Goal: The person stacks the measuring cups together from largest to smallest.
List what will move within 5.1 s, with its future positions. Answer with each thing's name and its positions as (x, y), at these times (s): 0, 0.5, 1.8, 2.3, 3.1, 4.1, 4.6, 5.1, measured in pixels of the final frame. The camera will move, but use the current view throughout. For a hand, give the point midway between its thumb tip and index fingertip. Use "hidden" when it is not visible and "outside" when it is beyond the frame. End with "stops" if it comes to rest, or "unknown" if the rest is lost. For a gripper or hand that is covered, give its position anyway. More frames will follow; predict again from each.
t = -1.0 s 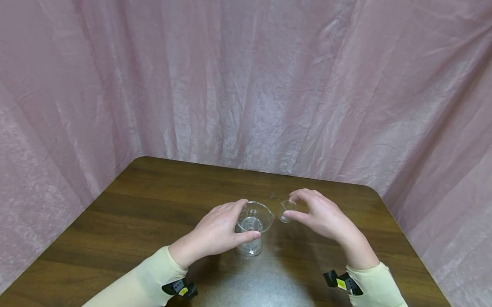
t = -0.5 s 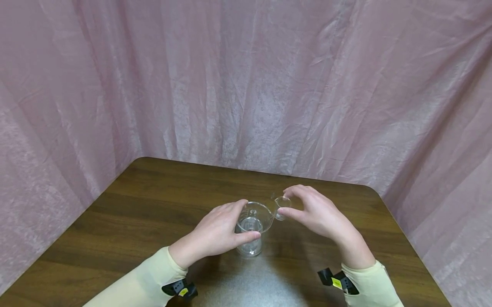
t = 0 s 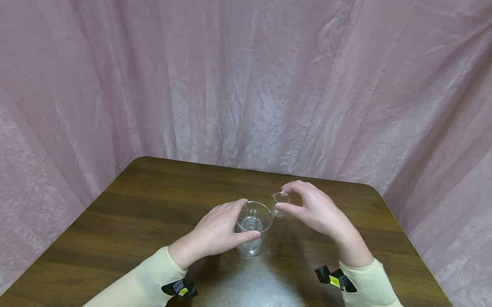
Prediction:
small clear glass measuring cup: (281, 204) (276, 201) (260, 207) (256, 213) (254, 219) (253, 224) stops
right hand: (276, 199) (271, 197) (257, 203) (252, 209) (250, 214) (249, 218) (249, 221) (250, 223)

